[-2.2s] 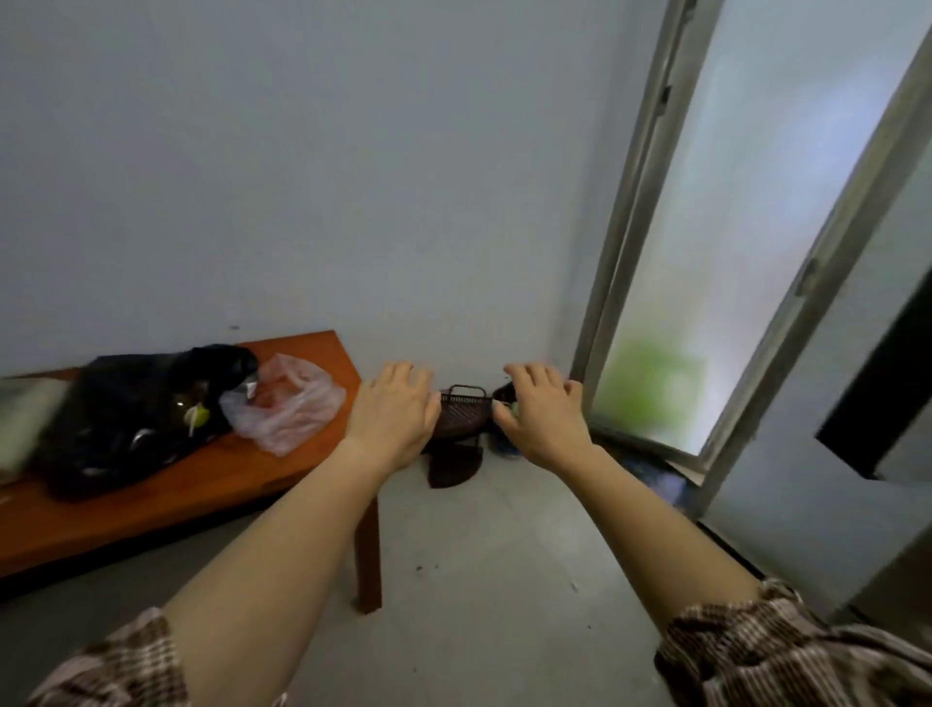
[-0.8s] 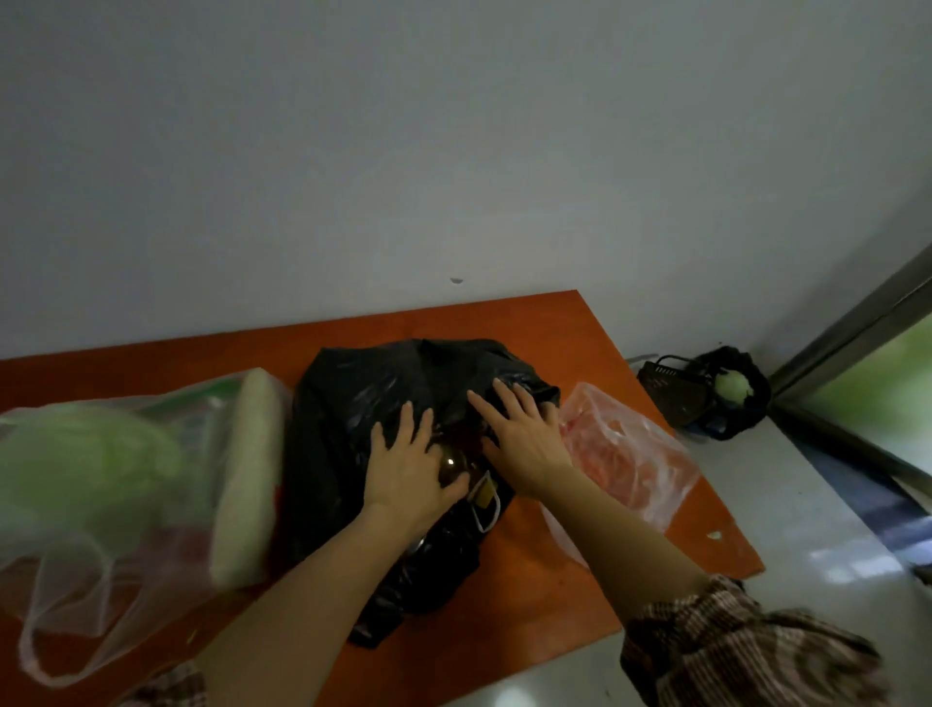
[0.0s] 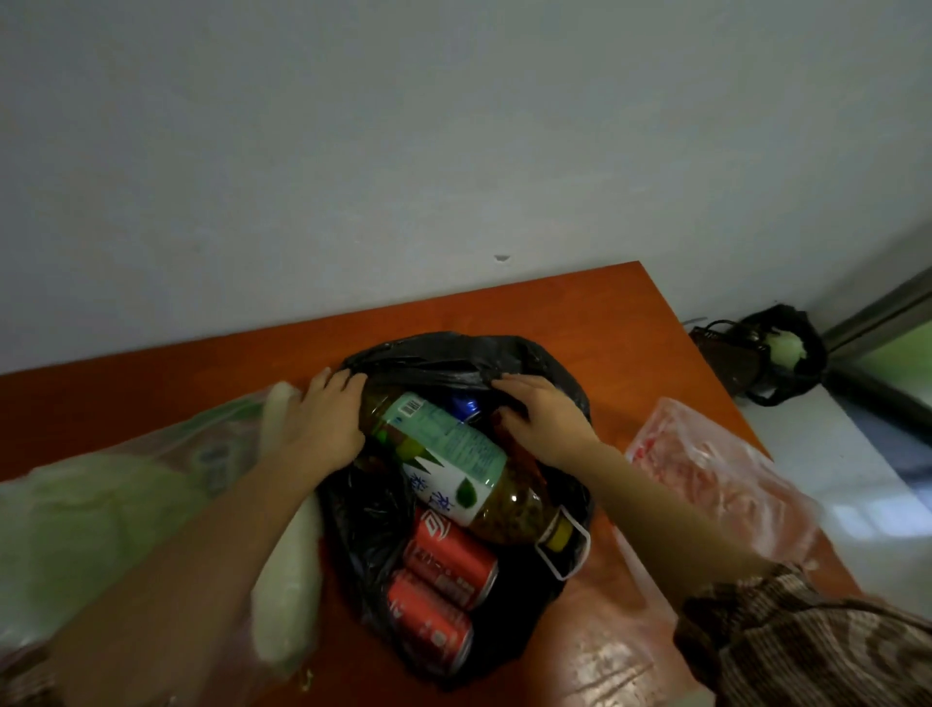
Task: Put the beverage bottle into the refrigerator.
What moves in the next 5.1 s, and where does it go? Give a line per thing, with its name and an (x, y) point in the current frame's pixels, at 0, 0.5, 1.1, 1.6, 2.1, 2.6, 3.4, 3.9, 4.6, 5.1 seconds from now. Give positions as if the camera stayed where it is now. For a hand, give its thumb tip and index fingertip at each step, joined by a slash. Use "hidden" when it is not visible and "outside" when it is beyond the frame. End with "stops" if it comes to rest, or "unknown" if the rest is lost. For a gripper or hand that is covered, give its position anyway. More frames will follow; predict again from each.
orange drink bottle with yellow cap: (454, 466) (462, 466) (462, 470) (488, 426) (422, 420) (403, 420) (840, 693) hidden hidden hidden
left hand: (353, 428)/(361, 365) (504, 535)/(531, 455) (481, 525)/(539, 449) (490, 483)/(500, 361) (443, 458)/(414, 337) (437, 459)/(395, 359) outside/(817, 364) unknown
right hand: (505, 408)/(495, 376) (568, 554)/(572, 531) (555, 542)/(564, 498) (546, 442)/(558, 407) (463, 368)/(483, 296) (394, 364)/(412, 307) outside unknown

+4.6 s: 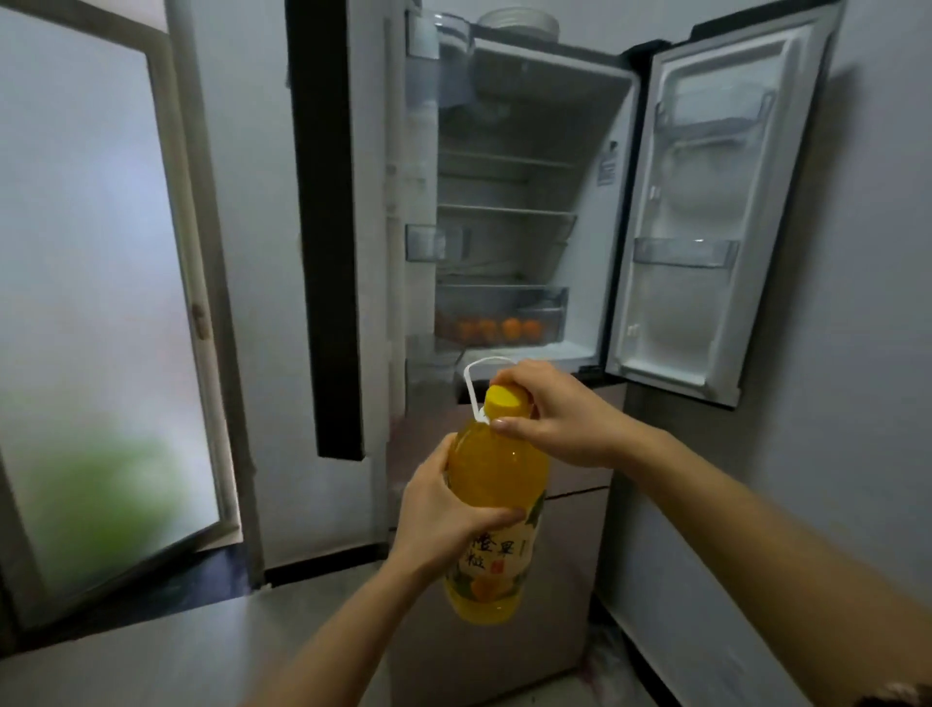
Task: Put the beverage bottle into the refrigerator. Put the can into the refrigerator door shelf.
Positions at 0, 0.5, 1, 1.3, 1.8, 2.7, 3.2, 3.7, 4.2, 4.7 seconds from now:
orange drink bottle with yellow cap: (494, 507) (544, 313) (527, 176) (507, 146) (478, 171) (456, 194) stops
left hand: (528, 507)/(481, 434) (573, 310)/(539, 265) (572, 190)/(530, 151) (550, 165)/(512, 126) (512, 186)/(482, 151) (460, 175)/(471, 182) (475, 192)/(472, 188) (484, 245)/(479, 237) (75, 502)/(19, 483) unknown
right hand: (483, 421)/(482, 389) (552, 260)/(552, 232) (561, 157)/(561, 126) (543, 137)/(543, 107) (510, 166)/(505, 141) (479, 192)/(473, 173) (499, 211)/(497, 194) (505, 256)/(496, 238) (218, 460)/(187, 404) unknown

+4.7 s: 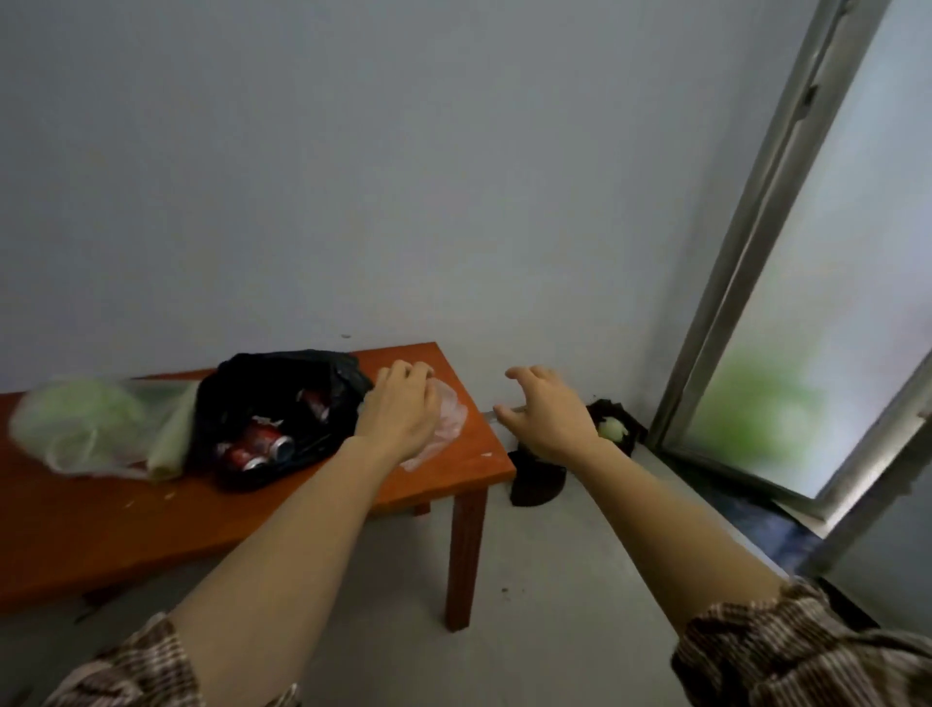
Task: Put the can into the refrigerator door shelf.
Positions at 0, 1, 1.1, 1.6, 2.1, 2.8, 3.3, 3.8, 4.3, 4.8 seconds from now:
red cola can: (242, 458) (247, 457) (247, 458) (252, 472) (249, 434) (386, 394) (894, 647) outside hidden hidden
red cola can: (268, 442) (257, 419) (258, 423) (263, 430) (276, 399) (423, 402) outside hidden hidden hidden
left hand: (427, 382)/(425, 372) (241, 444)/(254, 429) (238, 449)/(257, 430) (209, 488)/(246, 454) (238, 443)/(252, 418) (407, 400)/(412, 393) outside/(893, 602) unknown
right hand: (495, 400)/(510, 364) (276, 428)/(291, 417) (270, 432)/(283, 425) (258, 445)/(279, 438) (292, 400)/(303, 416) (471, 422)/(466, 444) outside unknown

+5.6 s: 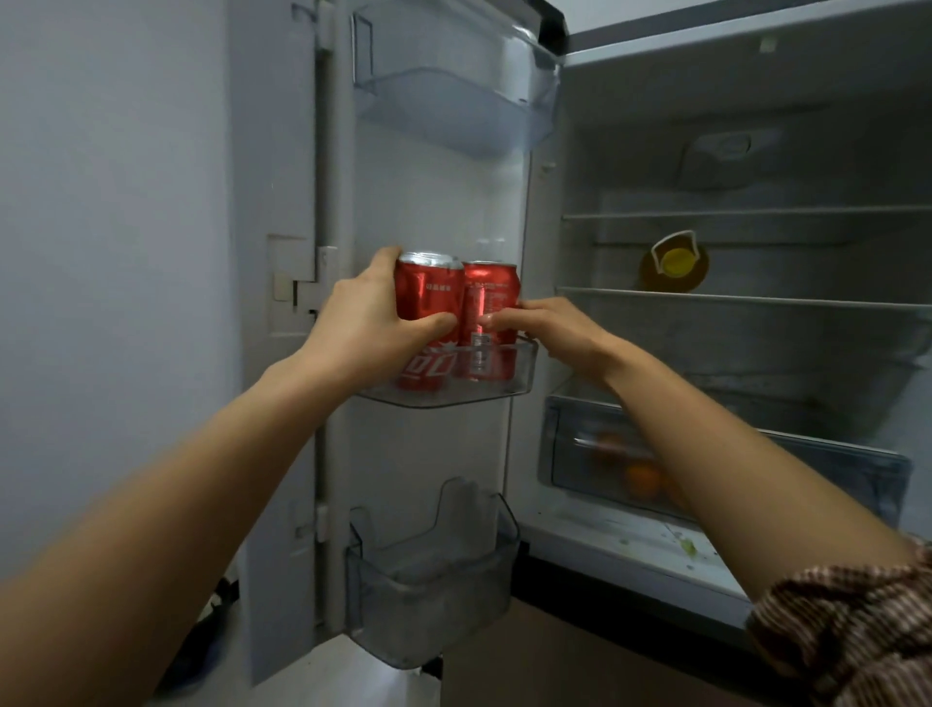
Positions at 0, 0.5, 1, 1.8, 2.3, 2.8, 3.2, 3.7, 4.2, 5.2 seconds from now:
left hand: (458, 313)/(412, 247) (424, 302)/(385, 241) outside unknown
right hand: (482, 318)/(477, 320) (490, 302)/(519, 273) outside outside outside outside outside outside outside outside

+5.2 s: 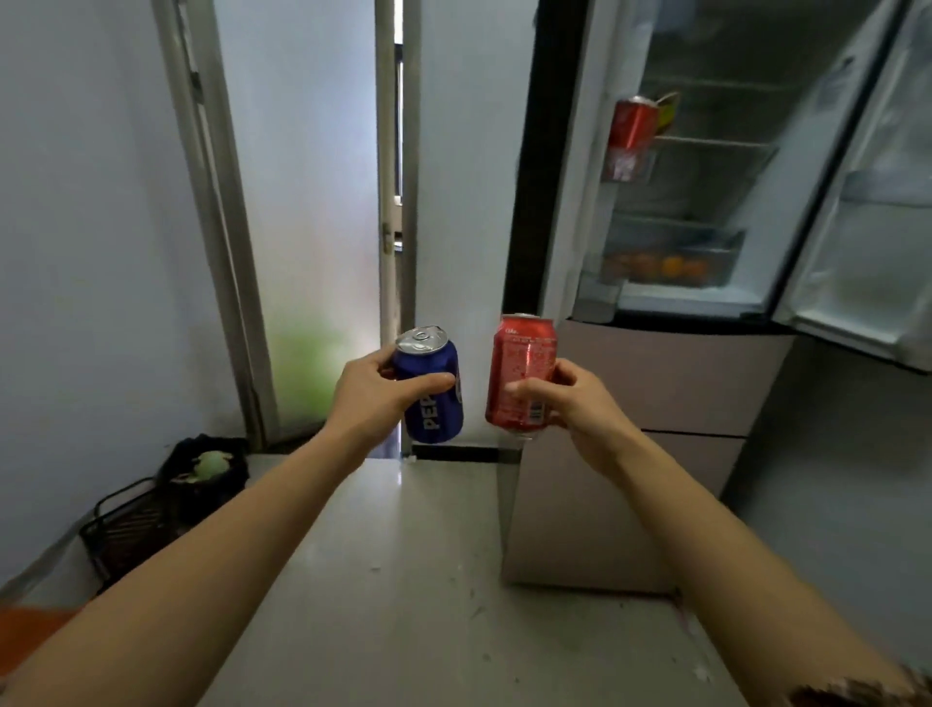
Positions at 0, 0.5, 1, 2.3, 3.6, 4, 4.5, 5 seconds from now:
red cola can: (521, 372) (664, 262) (656, 222) (610, 271) hidden hidden hidden hidden
blue Pepsi can: (428, 385) (593, 264) (636, 227) (610, 280) hidden hidden hidden hidden
left hand: (447, 384)/(428, 351) (618, 260)/(590, 230) (661, 223)/(627, 198) (629, 265)/(602, 254) (203, 510)/(163, 498) outside outside outside
right hand: (507, 388)/(516, 366) (652, 270)/(666, 249) (652, 236)/(654, 213) (617, 269)/(609, 259) (297, 488)/(279, 436) outside outside outside

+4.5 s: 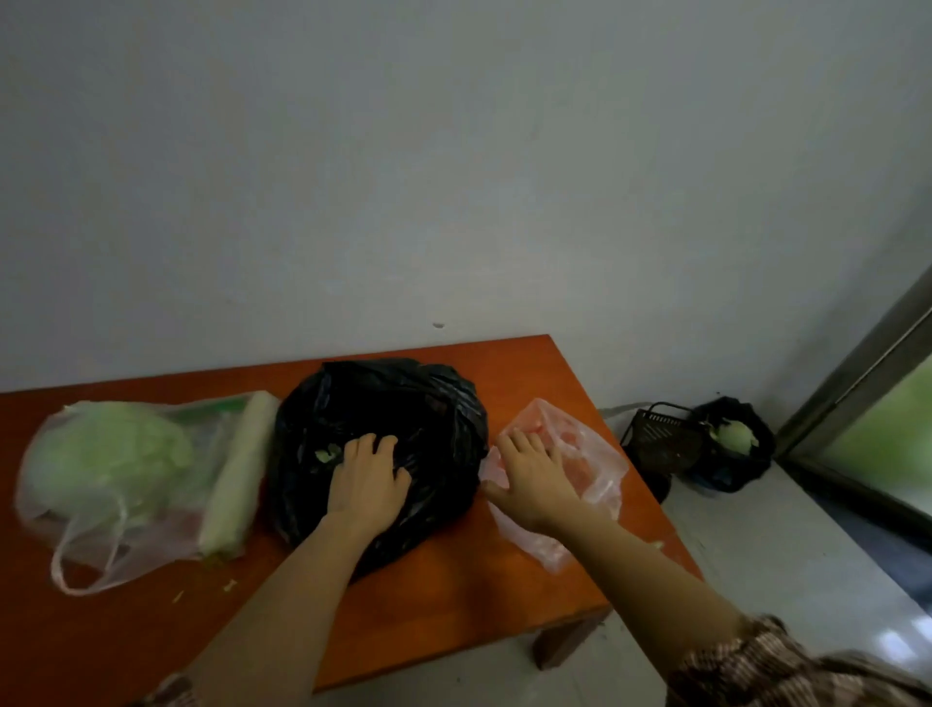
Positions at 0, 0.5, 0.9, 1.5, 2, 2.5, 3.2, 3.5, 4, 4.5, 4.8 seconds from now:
black plastic bag: (379, 452) (371, 449) (378, 431) (382, 438) (371, 423) (371, 423) hidden hidden hidden hidden hidden
red cola can: hidden hidden (436, 391) (439, 402) (430, 380) (583, 407) hidden hidden hidden hidden hidden
left hand: (405, 459)/(391, 429) (367, 452)/(389, 409) (395, 410)/(413, 375) (397, 418)/(403, 394) (399, 416)/(404, 398) (518, 372)/(528, 367) unknown
right hand: (482, 475)/(491, 434) (430, 474)/(428, 438) (434, 404)/(447, 381) (430, 415)/(452, 388) (409, 390)/(437, 366) (555, 420)/(598, 382) unknown

